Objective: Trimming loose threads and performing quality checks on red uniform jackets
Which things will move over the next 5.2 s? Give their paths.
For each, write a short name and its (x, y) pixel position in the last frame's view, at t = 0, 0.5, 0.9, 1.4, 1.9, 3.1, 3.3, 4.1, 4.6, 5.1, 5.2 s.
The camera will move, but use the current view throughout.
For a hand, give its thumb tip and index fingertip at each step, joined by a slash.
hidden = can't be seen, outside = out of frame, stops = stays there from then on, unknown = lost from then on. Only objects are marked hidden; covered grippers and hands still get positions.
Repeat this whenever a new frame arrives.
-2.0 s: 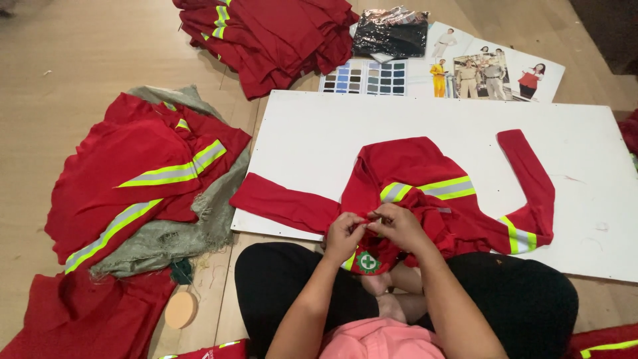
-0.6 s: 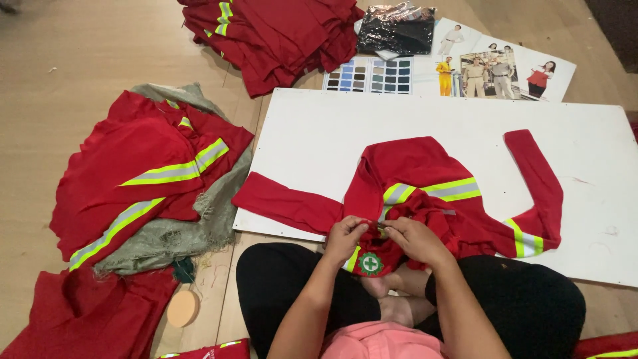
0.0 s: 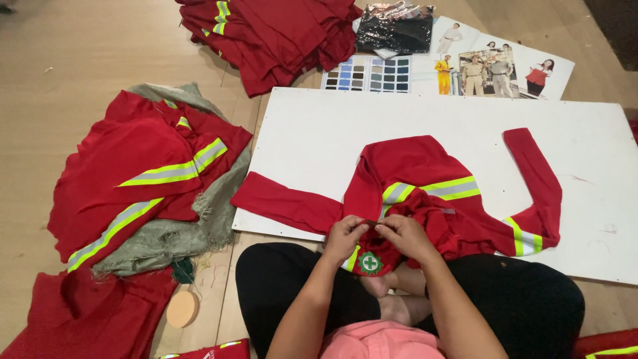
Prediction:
small black thread snips: (376, 224) (375, 223) (374, 224) (377, 224) (377, 222) (389, 212) (390, 215) (387, 223) (386, 217) (385, 223) (384, 222)
left hand: (368, 229)/(368, 230) (368, 229)/(368, 230) (367, 229)/(368, 228) (366, 228)/(367, 228) (369, 234)/(370, 232) (370, 235)/(373, 231) (371, 240)/(374, 231) (370, 242)/(371, 237) (374, 240)/(373, 237) (367, 232)/(369, 226) (366, 230)/(370, 226)
right hand: (379, 230)/(376, 227) (379, 229)/(376, 227) (379, 231)/(376, 230) (381, 232)/(379, 228) (370, 230)/(371, 226) (384, 219)/(382, 220) (390, 223)/(389, 226) (386, 232)/(391, 236) (387, 223)/(385, 226) (384, 228)/(383, 223) (385, 228)/(381, 224)

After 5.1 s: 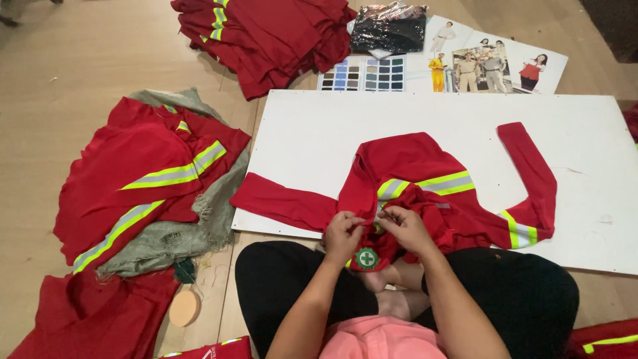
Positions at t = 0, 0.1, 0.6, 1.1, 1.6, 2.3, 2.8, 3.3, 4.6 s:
left hand: (363, 229)/(365, 223) (361, 227)/(365, 222) (351, 221)/(357, 214) (352, 222)/(359, 216) (359, 228)/(362, 221) (365, 231)/(367, 223) stops

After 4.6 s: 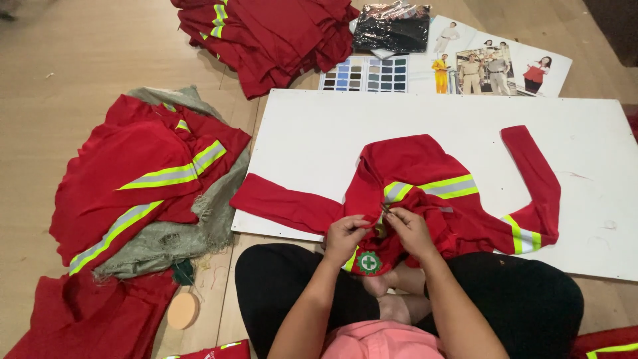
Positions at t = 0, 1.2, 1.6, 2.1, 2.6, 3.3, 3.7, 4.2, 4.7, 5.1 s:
red uniform jacket with reflective stripes: (420, 198) (403, 207) (417, 204) (417, 201) (412, 201) (383, 180) (380, 179) (384, 190) stops
small black thread snips: (385, 210) (401, 179) (517, 195) (447, 182) (431, 180) (448, 181) (451, 197) (446, 213) stops
left hand: (369, 231)/(370, 224) (392, 279)/(393, 275) (366, 269)/(363, 263) (386, 241)/(367, 203) (367, 219)/(369, 203) (316, 194)/(314, 189) (405, 199)/(412, 192) (422, 212)/(420, 211) (363, 194)/(376, 198) (425, 219)/(415, 208)
right hand: (389, 218)/(383, 217) (404, 186)/(407, 169) (503, 195)/(507, 192) (432, 181)/(435, 176) (423, 189)/(432, 167) (431, 180)/(436, 181) (430, 198)/(441, 201) (420, 217)/(432, 202) (439, 210)/(439, 212) (434, 212)/(437, 216)

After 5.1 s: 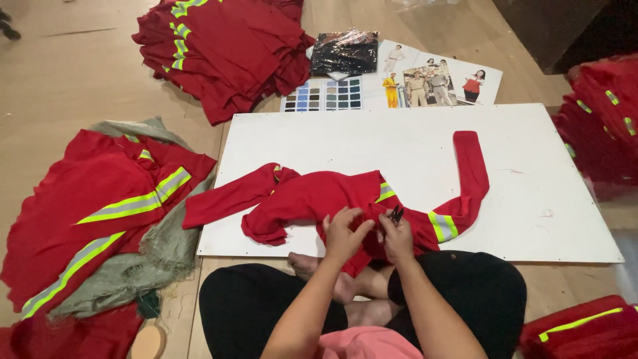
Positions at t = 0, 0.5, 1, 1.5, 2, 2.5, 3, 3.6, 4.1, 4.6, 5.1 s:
red uniform jacket with reflective stripes: (335, 199) (336, 202) (334, 205) (337, 204) (345, 206) (350, 193) (345, 199) (349, 151) (350, 159) (347, 164) (345, 183)
small black thread snips: (396, 214) (399, 213) (390, 220) (379, 220) (385, 214) (411, 183) (402, 178) (414, 167) (466, 187) (406, 204) (401, 208)
left hand: (373, 222)/(365, 213) (350, 215)/(354, 213) (365, 238)/(365, 231) (355, 237)/(354, 231) (324, 209)/(317, 203) (316, 193)/(306, 168) (283, 192)/(286, 180) (316, 186)/(312, 174) (239, 207)/(241, 201) (294, 209)/(292, 209) (331, 225)/(324, 204)
right hand: (382, 215)/(384, 218) (383, 214)/(387, 214) (378, 223)/(380, 233) (370, 225)/(373, 230) (377, 228)/(382, 208) (407, 188)/(405, 188) (395, 188)/(397, 187) (412, 172)/(410, 164) (474, 193)/(476, 184) (418, 205)/(407, 205) (404, 213)/(402, 211)

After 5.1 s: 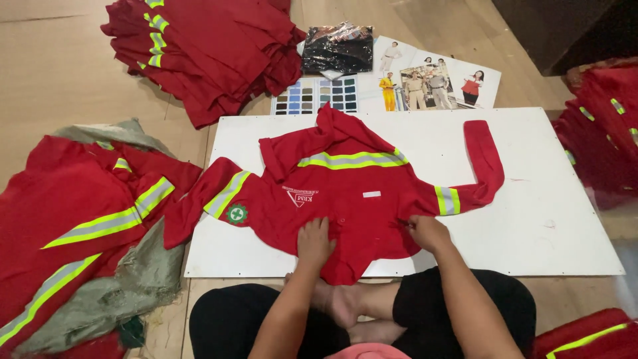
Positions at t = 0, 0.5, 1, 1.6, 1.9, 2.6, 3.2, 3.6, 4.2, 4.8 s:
small black thread snips: (407, 224) (441, 225) (336, 206) (342, 221) (341, 222) (342, 222) (347, 214) (341, 218) (348, 185) (342, 185)
left hand: (333, 242)/(325, 220) (346, 248)/(342, 236) (333, 216)/(313, 190) (326, 186)/(319, 179) (318, 178)/(317, 180) (333, 182)/(334, 184) stops
right hand: (411, 230)/(408, 227) (439, 231)/(444, 231) (337, 211)/(335, 202) (341, 222)/(340, 212) (340, 223)/(340, 213) (341, 222)/(340, 213) (343, 217)/(345, 215) (345, 220)/(344, 217) (349, 193)/(355, 183) (344, 190)/(351, 190)

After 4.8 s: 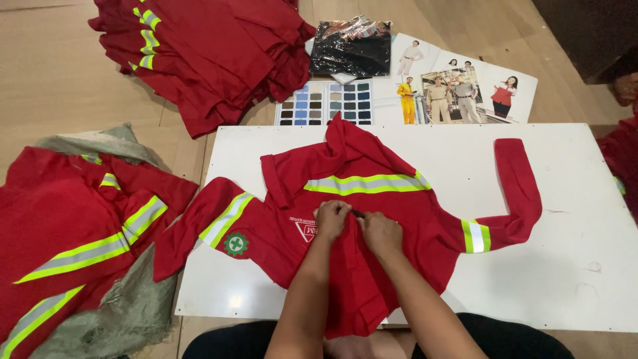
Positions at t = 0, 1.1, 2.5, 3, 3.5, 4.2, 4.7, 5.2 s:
small black thread snips: (358, 214) (356, 215) (340, 271) (337, 273) (353, 279) (378, 293) stops
left hand: (350, 208)/(349, 208) (348, 207)/(347, 208) (346, 208)/(351, 210) (219, 242)/(210, 237) (277, 301)/(267, 291) (260, 272)/(261, 260) (308, 247)/(306, 239) (262, 260)/(262, 258)
right hand: (360, 222)/(367, 220) (358, 223)/(367, 223) (341, 272)/(345, 264) (340, 279)/(341, 266) (358, 290)/(357, 276) (379, 301)/(380, 289) (380, 308)/(381, 296) (383, 307)/(385, 294)

